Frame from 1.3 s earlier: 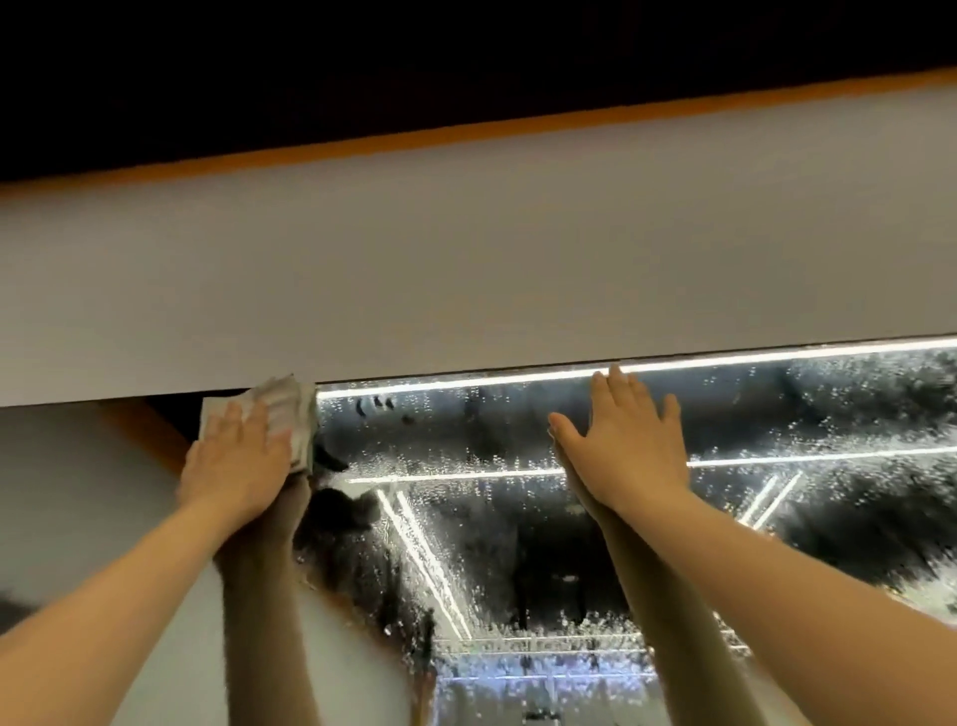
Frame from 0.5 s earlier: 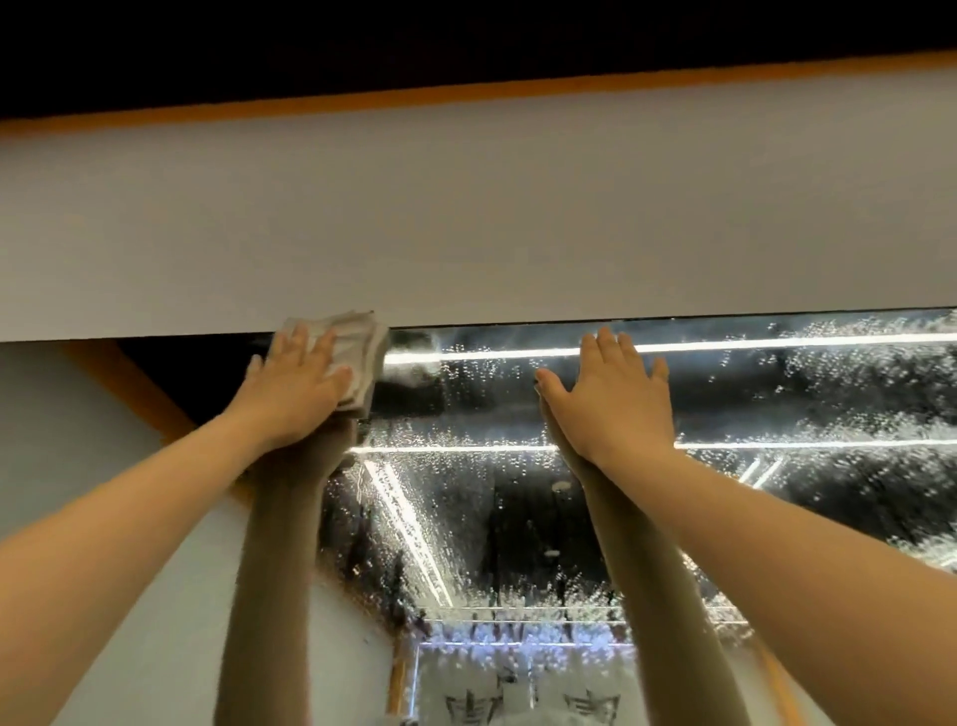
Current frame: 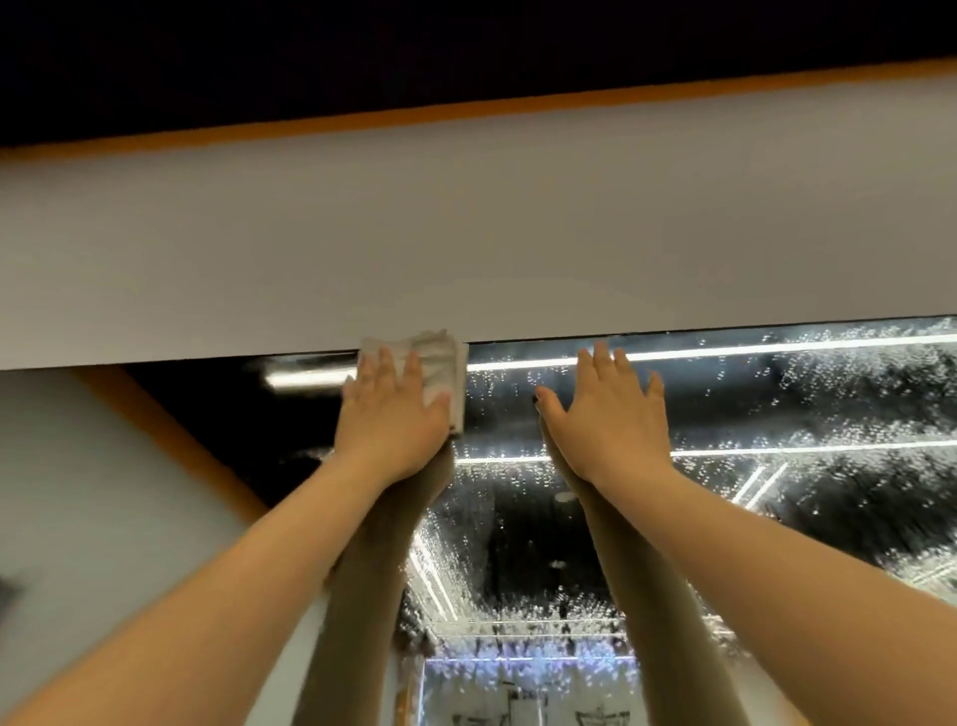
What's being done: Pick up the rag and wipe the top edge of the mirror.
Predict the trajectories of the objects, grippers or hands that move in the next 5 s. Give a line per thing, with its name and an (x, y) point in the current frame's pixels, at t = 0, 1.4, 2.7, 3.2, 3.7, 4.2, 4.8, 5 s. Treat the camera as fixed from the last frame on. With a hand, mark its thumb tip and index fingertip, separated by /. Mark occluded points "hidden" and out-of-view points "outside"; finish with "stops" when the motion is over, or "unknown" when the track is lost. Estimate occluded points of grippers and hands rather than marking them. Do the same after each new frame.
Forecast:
folded light gray rag: (413, 383) (263, 384) (402, 391) (412, 400) (410, 402) (508, 384) (431, 378) (486, 372)
left hand: (433, 387)/(404, 339) (286, 389)/(253, 359) (431, 396)/(395, 347) (444, 404)/(407, 352) (439, 410)/(396, 368) (551, 386)/(493, 350) (462, 385)/(413, 355) (525, 378)/(471, 345)
right hand: (543, 381)/(586, 339) (548, 384)/(587, 340) (548, 386)/(583, 342) (619, 379)/(638, 345) (702, 390)/(715, 351) (708, 386)/(724, 338) stops

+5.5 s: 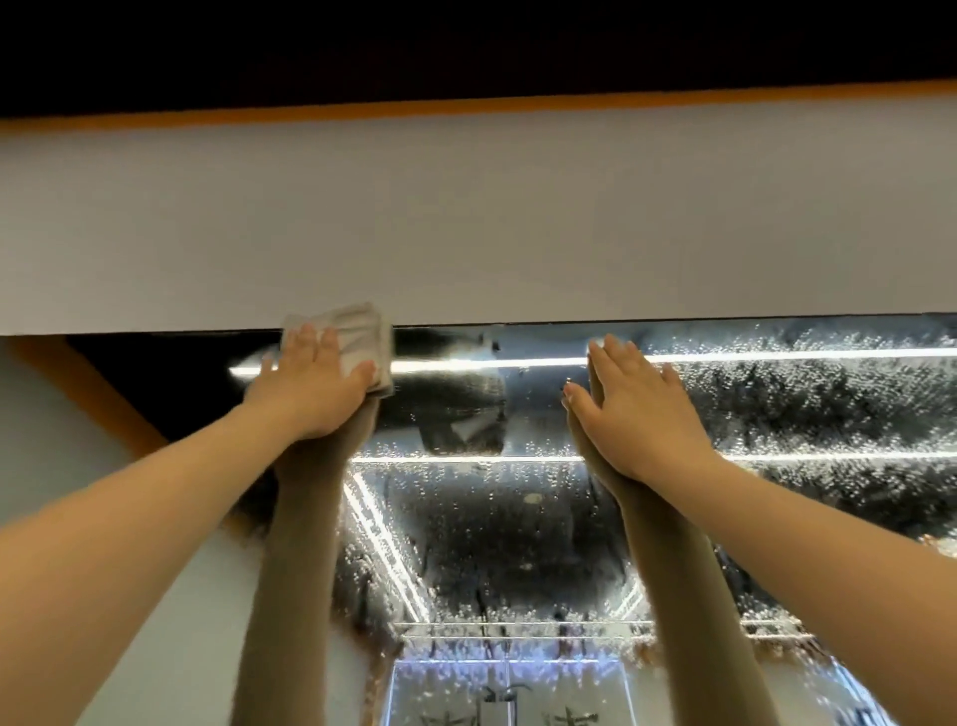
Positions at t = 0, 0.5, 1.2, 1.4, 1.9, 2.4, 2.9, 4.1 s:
folded light gray rag: (338, 353) (437, 351) (326, 356) (364, 358) (487, 368) (487, 367) (535, 362) (679, 368)
left hand: (364, 362)/(326, 324) (469, 361)/(425, 316) (356, 368)/(313, 330) (397, 367)/(348, 327) (525, 380)/(473, 327) (521, 380)/(475, 328) (575, 371)/(529, 326) (704, 379)/(663, 325)
right hand: (568, 379)/(591, 332) (568, 378)/(591, 333) (572, 379)/(593, 336) (571, 379)/(592, 336) (570, 382)/(590, 341) (761, 376)/(786, 327) (770, 373)/(793, 332) (777, 379)/(796, 338)

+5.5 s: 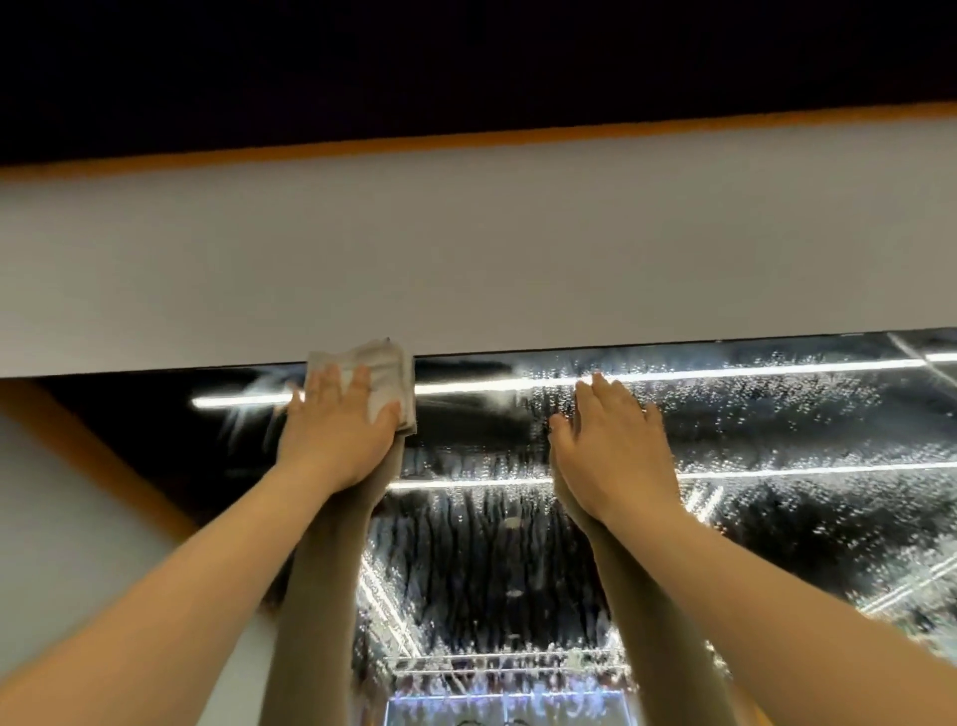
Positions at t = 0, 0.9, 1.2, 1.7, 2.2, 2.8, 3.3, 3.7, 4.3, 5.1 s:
folded light gray rag: (362, 391) (362, 401) (368, 405) (369, 411) (547, 385) (449, 375) (543, 373) (439, 387) (589, 395) (596, 412)
left hand: (388, 398)/(362, 357) (392, 411)/(362, 361) (394, 419)/(364, 372) (399, 416)/(364, 380) (582, 393)/(540, 349) (494, 371)/(442, 355) (576, 384)/(532, 342) (488, 392)/(432, 359) (636, 407)/(581, 361) (644, 428)/(582, 385)
right hand: (556, 409)/(580, 370) (555, 412)/(577, 368) (563, 411)/(583, 369) (744, 418)/(764, 370) (744, 415)/(763, 367) (746, 416)/(766, 369) (746, 418)/(762, 370) (746, 418)/(763, 372) (743, 421)/(758, 376) outside/(956, 397)

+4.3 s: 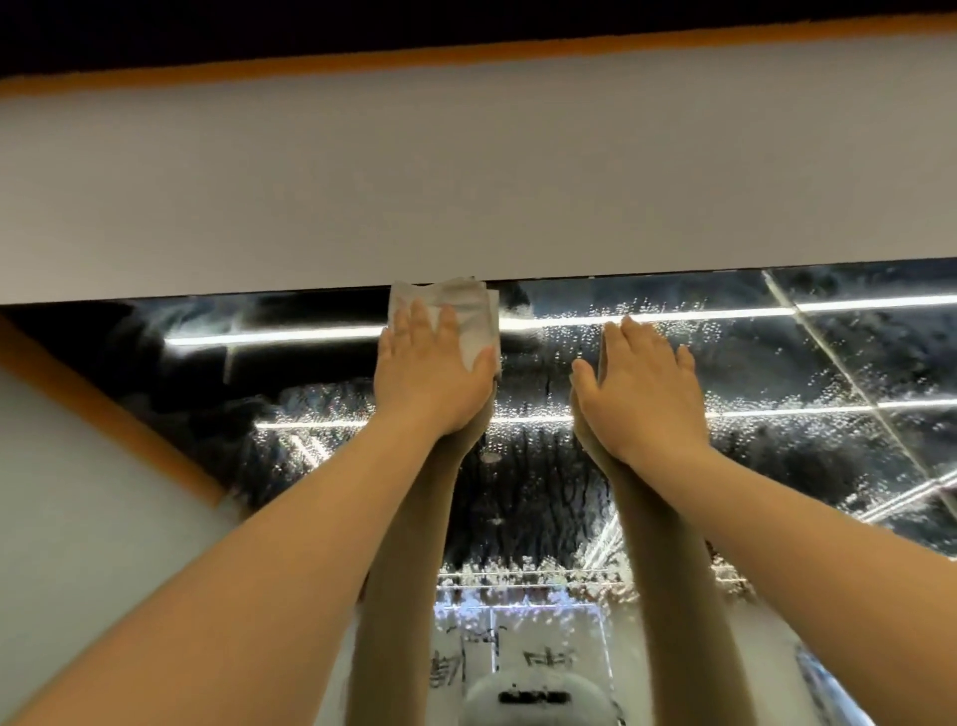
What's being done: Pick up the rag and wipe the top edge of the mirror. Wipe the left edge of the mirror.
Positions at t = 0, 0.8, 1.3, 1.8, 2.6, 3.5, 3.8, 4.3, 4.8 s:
folded light gray rag: (444, 331) (446, 347) (523, 334) (590, 319) (682, 312) (708, 313) (731, 309) (772, 314) (707, 318)
left hand: (484, 343)/(444, 297) (488, 362)/(440, 320) (581, 337)/(529, 301) (633, 328)/(586, 284) (732, 329)/(689, 281) (758, 338)/(704, 285) (791, 328)/(732, 278) (771, 332)/(735, 284) (614, 447)/(575, 382)
right hand: (577, 356)/(610, 312) (786, 390)/(794, 334) (788, 385)/(797, 331) (792, 388)/(800, 332) (796, 386)/(803, 329) (830, 411)/(812, 356) (832, 408)/(811, 361) (793, 343)/(772, 323) (663, 312)/(670, 277)

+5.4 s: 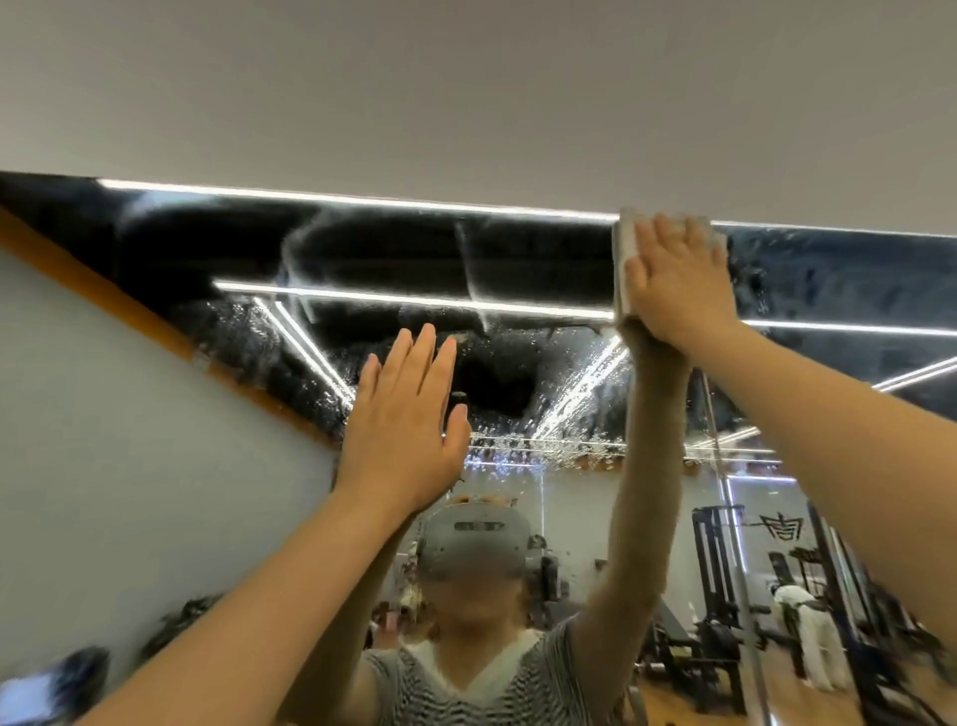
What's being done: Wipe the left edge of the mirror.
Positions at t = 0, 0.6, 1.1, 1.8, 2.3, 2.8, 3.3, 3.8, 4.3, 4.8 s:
folded light gray rag: (670, 269) (637, 306) (661, 349) (525, 369) (672, 374) (551, 365) (546, 370) (549, 371) (548, 371) (542, 375)
left hand: (462, 401)/(448, 328) (433, 442)/(417, 368) (416, 497)/(400, 415) (417, 496)/(402, 417) (412, 496)/(399, 420) (414, 501)/(400, 416) (414, 499)/(403, 419) (405, 502)/(395, 430) (397, 508)/(392, 449) (184, 486)/(197, 423)
right hand: (637, 255)/(645, 215) (596, 294)/(601, 243) (614, 341)/(625, 289) (462, 358)/(479, 298) (615, 365)/(627, 306) (495, 353)/(512, 295) (490, 356)/(515, 298) (489, 358)/(513, 300) (486, 362)/(511, 303) (483, 368)/(508, 321)

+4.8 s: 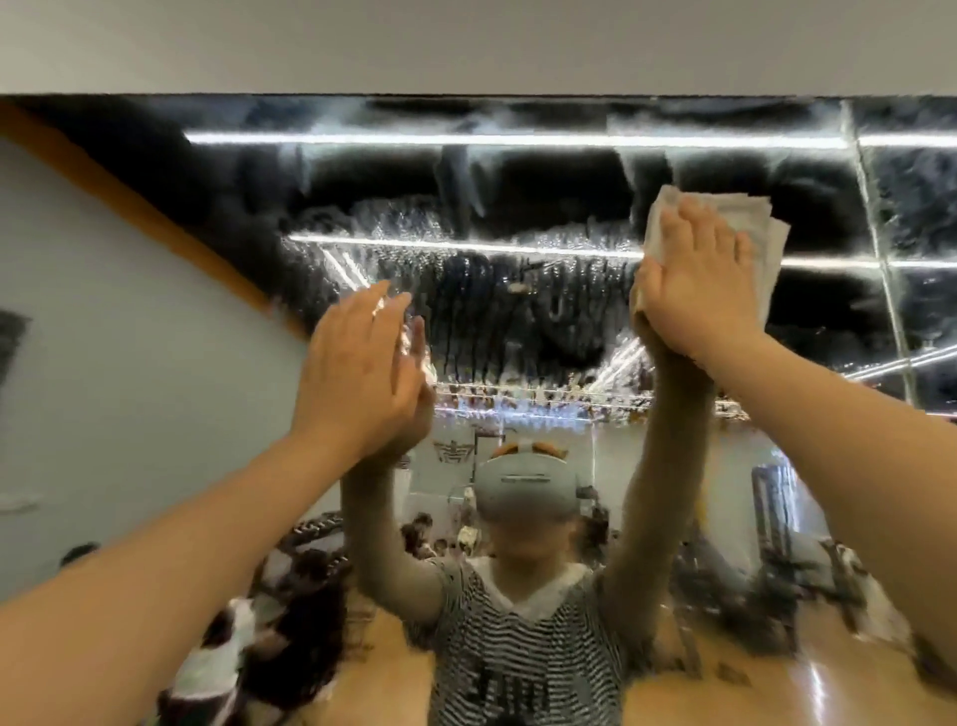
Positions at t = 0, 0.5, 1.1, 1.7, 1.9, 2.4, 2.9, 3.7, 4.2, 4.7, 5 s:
folded light gray rag: (710, 260) (704, 259) (494, 252) (741, 259) (829, 272) (776, 269) (572, 246) (474, 242) (461, 231) (433, 231) (426, 232)
left hand: (401, 352)/(396, 306) (372, 364)/(364, 310) (372, 363)/(365, 307) (369, 364)/(361, 314) (370, 365)/(361, 315) (370, 367)/(362, 316) (370, 367)/(364, 313) (365, 366)/(367, 309) (363, 367)/(364, 306) (366, 371)/(365, 317) (358, 374)/(365, 322)
right hand: (651, 255)/(670, 211) (646, 246)/(671, 194) (436, 249)/(450, 189) (687, 257)/(703, 199) (773, 267)/(788, 210) (714, 250)/(748, 198) (517, 234)/(541, 178) (418, 247)/(438, 189) (409, 236)/(422, 175) (376, 235)/(394, 174) (371, 238)/(388, 177)

